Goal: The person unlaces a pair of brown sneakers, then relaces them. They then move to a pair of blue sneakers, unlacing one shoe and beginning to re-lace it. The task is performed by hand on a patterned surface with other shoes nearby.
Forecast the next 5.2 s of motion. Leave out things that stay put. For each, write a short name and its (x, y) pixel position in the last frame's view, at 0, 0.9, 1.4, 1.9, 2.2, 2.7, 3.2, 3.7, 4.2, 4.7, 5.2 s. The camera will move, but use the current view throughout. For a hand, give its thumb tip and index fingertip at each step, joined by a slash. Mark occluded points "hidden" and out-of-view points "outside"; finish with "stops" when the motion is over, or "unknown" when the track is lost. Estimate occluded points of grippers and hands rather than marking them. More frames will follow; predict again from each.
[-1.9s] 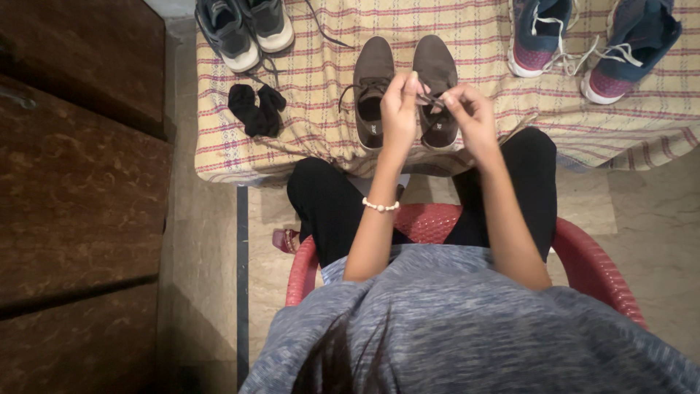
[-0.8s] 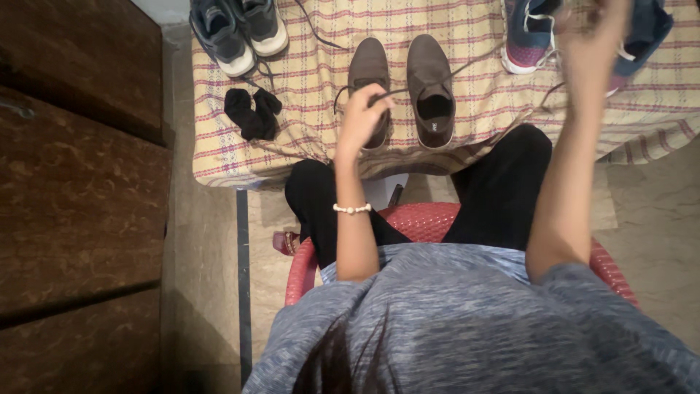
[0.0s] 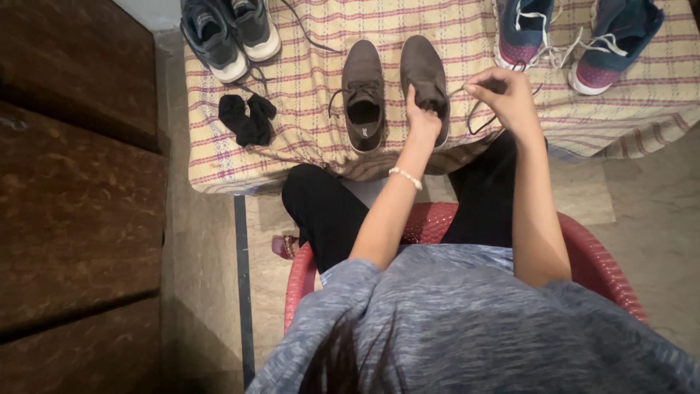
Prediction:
brown sneaker: (424, 88) (446, 98) (443, 99) (444, 102) (444, 102) (447, 99) (437, 84) (419, 63) (443, 78) (444, 88) (444, 85)
dark brown shoelace: (472, 109) (490, 109) (492, 109) (494, 115) (485, 118) (459, 130) (500, 105) (433, 113) (458, 99) (465, 97) (468, 96)
left hand: (410, 83)/(424, 86) (439, 110)/(434, 115) (428, 108)/(428, 110) (429, 105)/(433, 103) (426, 103)/(431, 97) (421, 99)/(427, 95) (429, 97)/(432, 92) (392, 81)/(396, 72) (450, 86)/(443, 71) (445, 80)/(431, 76) (424, 88)/(426, 76)
right hand: (469, 89)/(470, 84) (465, 74)/(468, 62) (459, 63)/(451, 55) (453, 68)/(441, 59) (442, 78)/(436, 69) (439, 97)/(447, 79) (441, 86)/(444, 82) (433, 179)/(437, 173) (464, 130)/(471, 113) (502, 109)/(504, 93) (525, 95)/(534, 96)

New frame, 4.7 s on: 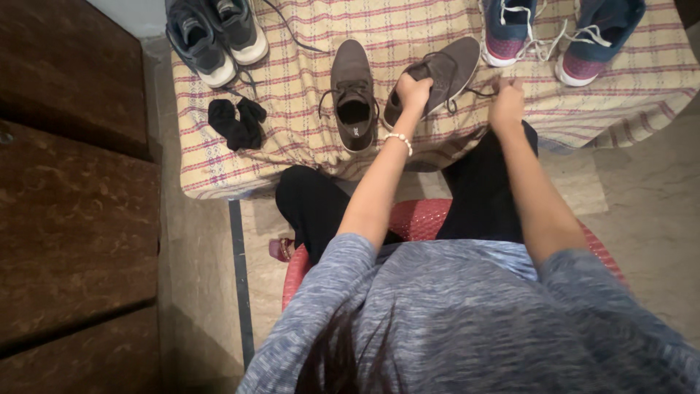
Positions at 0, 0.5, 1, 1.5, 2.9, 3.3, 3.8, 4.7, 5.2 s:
dark brown shoelace: (457, 88) (460, 87) (465, 32) (466, 43) (464, 46) (461, 47) (453, 41) (429, 53) (433, 81)
left hand: (436, 71)/(422, 68) (415, 80)/(416, 68) (433, 80)/(431, 71) (444, 93)/(442, 78) (444, 90)/(444, 85) (431, 87)/(443, 81) (432, 90)/(431, 85) (399, 103)/(393, 99) (421, 99)/(427, 107)
right hand: (494, 98)/(495, 83) (517, 83)/(525, 84) (621, 52)/(624, 36) (457, 97)/(460, 101) (454, 92)/(458, 92) (452, 92)/(459, 87) (454, 89)/(461, 78) (447, 100)/(459, 96) (443, 105)/(435, 112)

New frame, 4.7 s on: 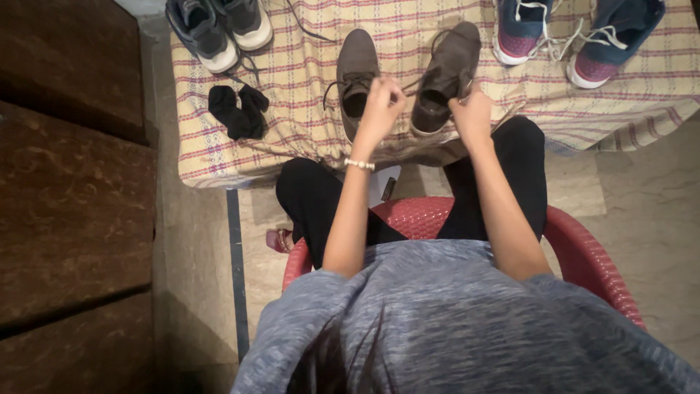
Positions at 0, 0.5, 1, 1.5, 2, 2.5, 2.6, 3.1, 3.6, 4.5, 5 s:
brown sneaker: (446, 79) (446, 79) (453, 79) (451, 42) (430, 23) (433, 19) (434, 18) (445, 25) (450, 38) (445, 91) (443, 92)
dark brown shoelace: (437, 49) (441, 78) (452, 92) (435, 107) (427, 108) (424, 112) (425, 112) (425, 71) (468, 87) (497, 124) (482, 71)
left hand: (405, 99)/(400, 95) (427, 96)/(433, 103) (427, 72)/(439, 99) (401, 55)/(438, 58) (384, 31)/(422, 12) (387, 21)/outside (388, 19)/outside (407, 29)/(437, 10) (436, 63)/(449, 67) (455, 67)/(447, 70) (449, 102)/(444, 83)
right hand: (454, 98)/(466, 94) (450, 102)/(442, 109) (458, 103)/(449, 109) (432, 128)/(422, 135) (428, 148)/(417, 159) (418, 180)/(411, 190) (422, 181)/(414, 193) (499, 109)/(505, 99) (481, 70)/(489, 62) (543, 76)/(527, 76) (516, 51)/(510, 55)

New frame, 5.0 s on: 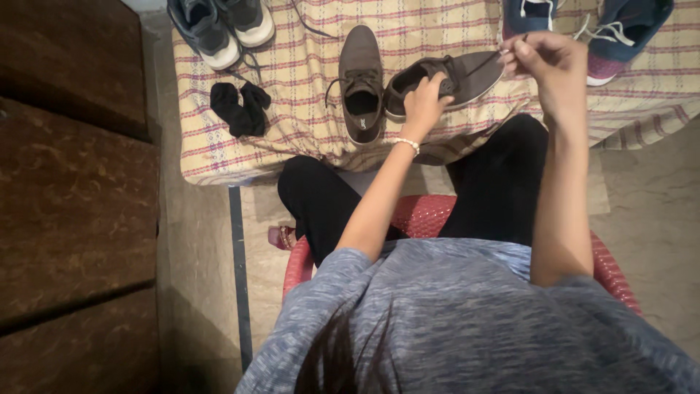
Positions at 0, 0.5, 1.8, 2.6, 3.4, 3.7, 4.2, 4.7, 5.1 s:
brown sneaker: (444, 85) (449, 92) (459, 82) (446, 80) (439, 62) (443, 52) (480, 66) (488, 60) (486, 53)
dark brown shoelace: (483, 63) (521, 71) (464, 58) (451, 62) (451, 105) (425, 76) (463, 74) stops
left hand: (450, 95)/(445, 77) (441, 78)/(447, 66) (445, 52)/(443, 40) (435, 50)/(434, 39) (414, 48)/(410, 43) (418, 54)/(417, 47) (419, 81)/(418, 62) (438, 87)/(414, 64) (438, 79)/(436, 47)
right hand: (518, 43)/(512, 47) (515, 32)/(519, 26) (469, 51)/(461, 44) (455, 74)/(464, 50) (477, 178)/(501, 167) (495, 86)/(533, 68) (515, 73)/(479, 52) (540, 65)/(502, 36) (533, 64)/(500, 40)

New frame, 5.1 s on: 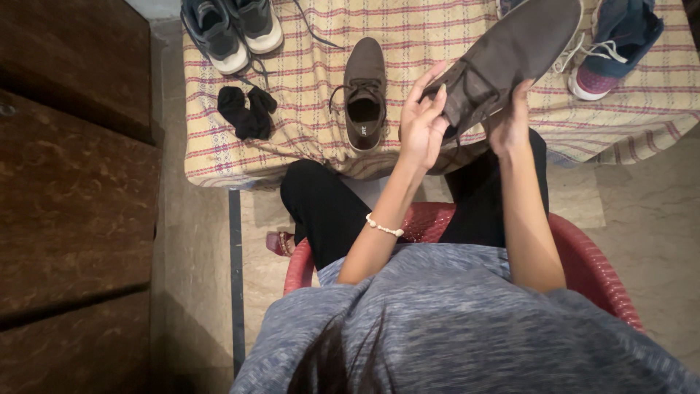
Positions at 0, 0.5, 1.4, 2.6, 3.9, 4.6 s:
brown sneaker: (489, 71) (476, 63) (476, 68) (464, 77) (468, 90) (470, 100)
dark brown shoelace: (468, 90) (465, 96) (471, 100) (472, 113) (452, 121) (457, 123)
left hand: (443, 93)/(441, 64) (431, 88)/(427, 60) (437, 97)/(428, 59) (430, 85)/(423, 68) (433, 90)/(430, 76) (437, 98)/(436, 86)
right hand: (533, 83)/(501, 60) (465, 151)/(450, 139) (455, 143)/(451, 138) (498, 80)/(507, 70) (467, 121)/(453, 106) (469, 139)/(478, 120)

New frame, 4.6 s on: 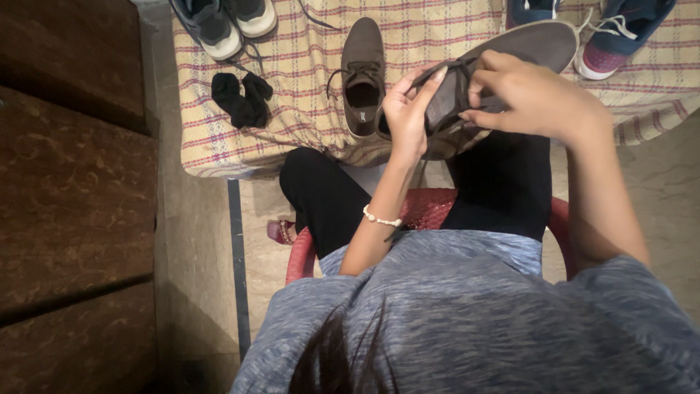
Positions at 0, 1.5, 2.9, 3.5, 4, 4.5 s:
brown sneaker: (472, 79) (458, 40) (439, 14) (441, 13) (416, 27) (454, 41)
dark brown shoelace: (459, 104) (461, 75) (441, 51) (444, 51) (451, 65) (449, 58)
left hand: (439, 78)/(437, 65) (415, 40)/(411, 26) (418, 26)/(408, 2) (419, 26)/outside (430, 35)/outside (435, 52)/(424, 20)
right hand: (472, 121)/(482, 101) (459, 19)/(456, 8) (442, 5)/outside (444, 4)/outside (428, 4)/outside unknown

